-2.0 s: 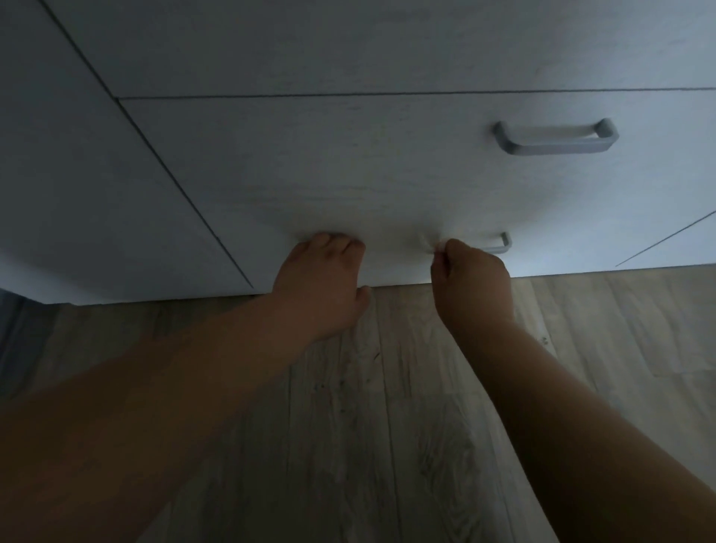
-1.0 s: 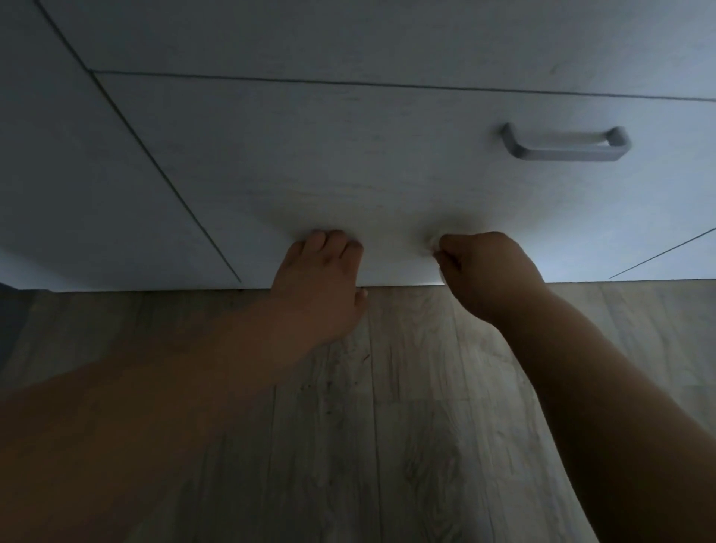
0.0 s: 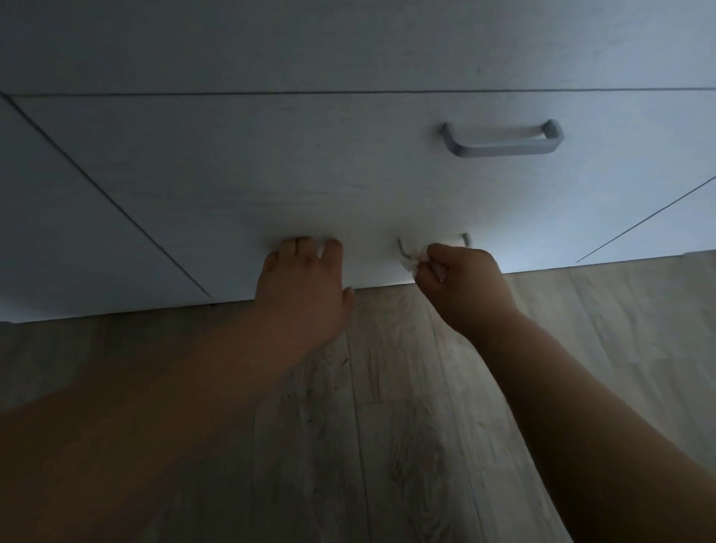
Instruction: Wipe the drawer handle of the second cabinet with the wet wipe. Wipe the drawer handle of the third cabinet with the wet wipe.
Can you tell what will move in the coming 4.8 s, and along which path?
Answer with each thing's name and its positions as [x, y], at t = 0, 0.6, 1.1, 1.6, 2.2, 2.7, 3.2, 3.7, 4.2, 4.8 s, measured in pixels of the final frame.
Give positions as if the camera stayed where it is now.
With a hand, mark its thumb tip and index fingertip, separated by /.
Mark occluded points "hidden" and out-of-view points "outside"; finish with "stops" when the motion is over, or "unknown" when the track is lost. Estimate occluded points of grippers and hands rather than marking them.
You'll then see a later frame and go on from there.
white wet wipe: [416, 260] [479, 236] [475, 235] [474, 238] [450, 262] [417, 319] hidden hidden hidden hidden
left hand: [350, 285]/[328, 242] [382, 285]/[366, 242] [386, 290]/[372, 243] [377, 282]/[369, 238] [371, 284]/[358, 256] [350, 303]/[330, 271] unknown
right hand: [426, 268]/[430, 284] [482, 250]/[474, 263] [481, 248]/[472, 253] [479, 250]/[466, 247] [450, 271]/[444, 278] [423, 331]/[413, 334] unknown

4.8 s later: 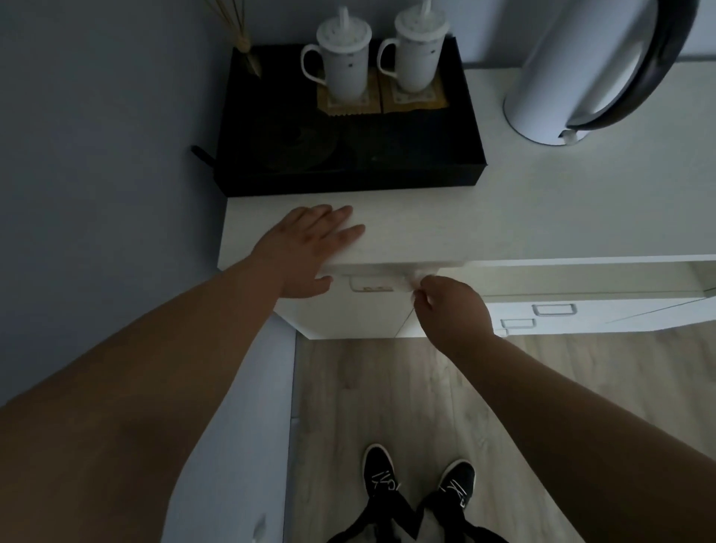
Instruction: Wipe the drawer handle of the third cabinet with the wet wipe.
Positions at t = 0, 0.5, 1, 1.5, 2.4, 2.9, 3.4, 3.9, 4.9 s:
white wet wipe: [421, 279] [408, 277] [422, 276] [405, 291] [405, 287] [412, 277] [401, 277] stops
right hand: [423, 292]/[424, 304] [402, 287]/[411, 302] [415, 286]/[413, 289] [402, 297]/[402, 299] [402, 290]/[401, 294] [412, 287]/[407, 290] [406, 282]/[404, 287] [410, 291]/[407, 290] [398, 289]/[392, 295]

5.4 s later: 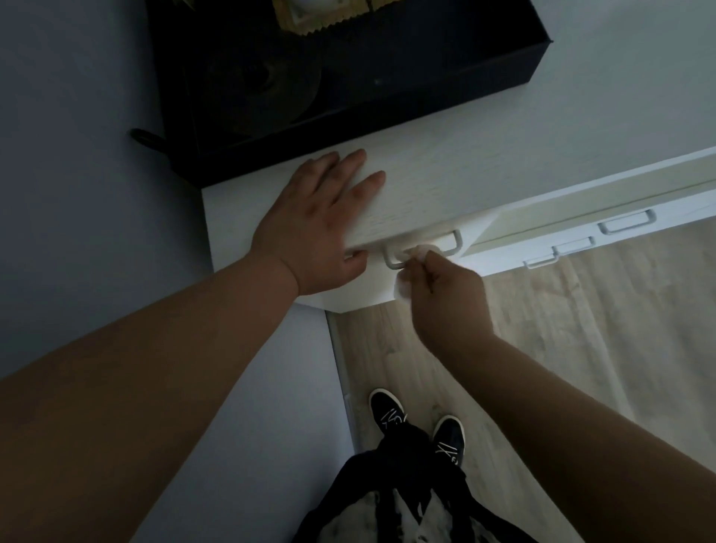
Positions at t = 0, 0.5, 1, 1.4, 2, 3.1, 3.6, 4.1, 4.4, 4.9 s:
white wet wipe: [418, 257] [418, 255] [395, 260] [397, 260] [399, 258] [399, 256] [397, 264] [402, 264] [401, 261] [396, 267]
right hand: [416, 260]/[403, 263] [419, 259]/[407, 267] [395, 263]/[385, 276] [399, 267]/[401, 285] [401, 262]/[394, 271] [405, 259]/[403, 269] [408, 263]/[400, 281] [403, 273]/[387, 265] [403, 267]/[392, 265] [399, 281]/[408, 294]

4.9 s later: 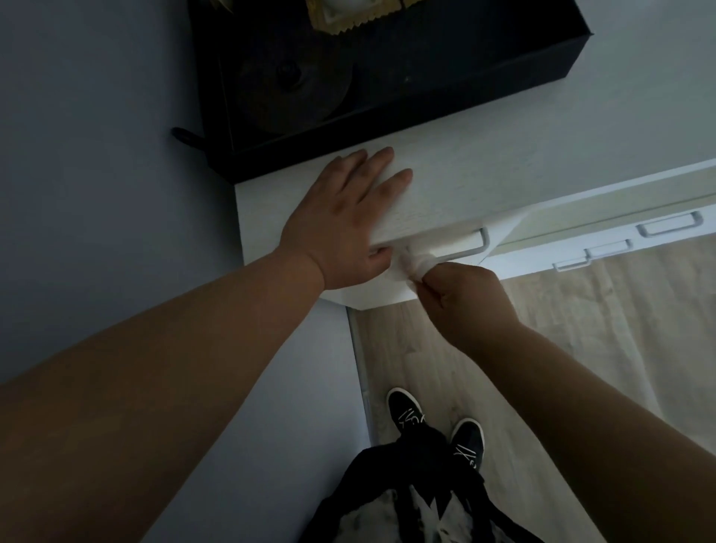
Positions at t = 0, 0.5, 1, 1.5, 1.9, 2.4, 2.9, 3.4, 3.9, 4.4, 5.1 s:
white wet wipe: [420, 265] [411, 267] [412, 268] [455, 261] [491, 249] [483, 252] [463, 277] [473, 277] [459, 275] [458, 267] [474, 267]
left hand: [386, 248]/[397, 170] [386, 248]/[397, 169] [387, 246]/[397, 169] [385, 246]/[397, 169] [385, 249]/[396, 170] [437, 240]/[467, 164] [434, 241]/[463, 165] [436, 237]/[463, 165] [436, 237]/[463, 164] [435, 236]/[462, 165] [425, 236]/[463, 164]
right hand: [422, 279]/[431, 293] [407, 279]/[405, 285] [415, 275]/[417, 300] [456, 266]/[456, 288] [496, 255]/[487, 273] [482, 251]/[491, 278] [489, 240]/[475, 264] [495, 235]/[507, 245] [499, 242]/[472, 261] [484, 232]/[486, 244] [492, 233]/[488, 249]

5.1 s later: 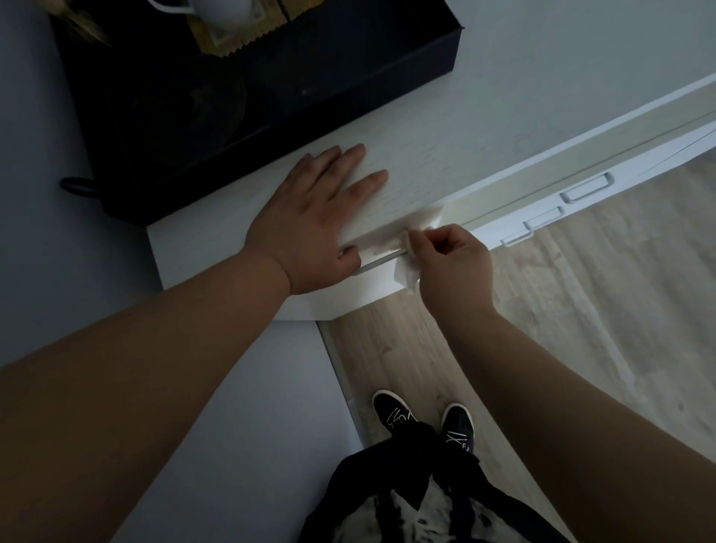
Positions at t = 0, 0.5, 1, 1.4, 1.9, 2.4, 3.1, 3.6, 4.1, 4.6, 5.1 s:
white wet wipe: [407, 266] [408, 262] [408, 266] [409, 264] [400, 274] [378, 292] [372, 285] [390, 280] [343, 292] [315, 293] [326, 290]
left hand: [352, 245]/[374, 168] [350, 245]/[375, 167] [349, 247]/[375, 167] [349, 246]/[374, 167] [350, 246]/[375, 167] [349, 245]/[374, 168] [353, 246]/[374, 168] [352, 248]/[375, 169] [292, 274]/[304, 200] stops
right hand: [416, 230]/[417, 247] [421, 231]/[418, 241] [422, 230]/[416, 242] [427, 227]/[423, 228] [422, 234]/[418, 247] [396, 255]/[396, 268] [386, 254]/[390, 269] [404, 246]/[408, 263] [349, 267]/[353, 286] [322, 268]/[326, 281] [325, 281]/[320, 270]

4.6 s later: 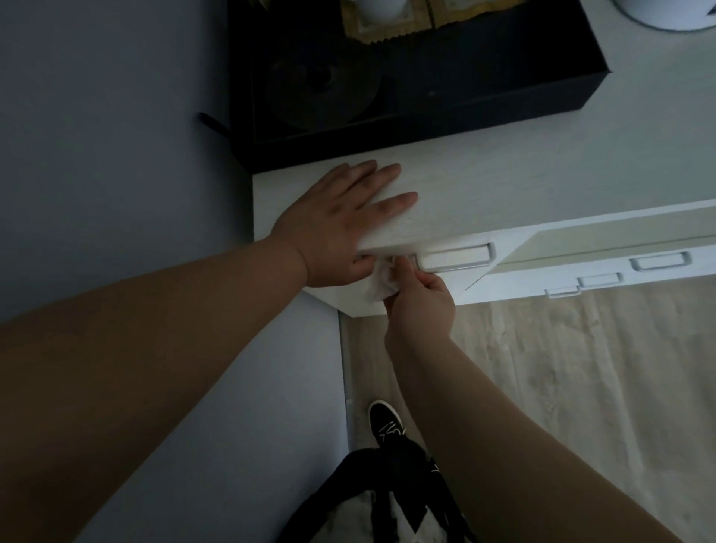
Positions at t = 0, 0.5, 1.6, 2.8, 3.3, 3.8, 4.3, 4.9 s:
white wet wipe: [383, 279] [392, 279] [397, 300] [421, 274] [440, 259] [428, 256] [416, 292] [414, 293]
right hand: [397, 258]/[396, 271] [395, 270]/[391, 259] [404, 273]/[399, 280] [437, 263]/[425, 275] [440, 262]/[437, 263] [413, 257]/[429, 280] [429, 258]/[425, 281] [431, 256]/[426, 287]

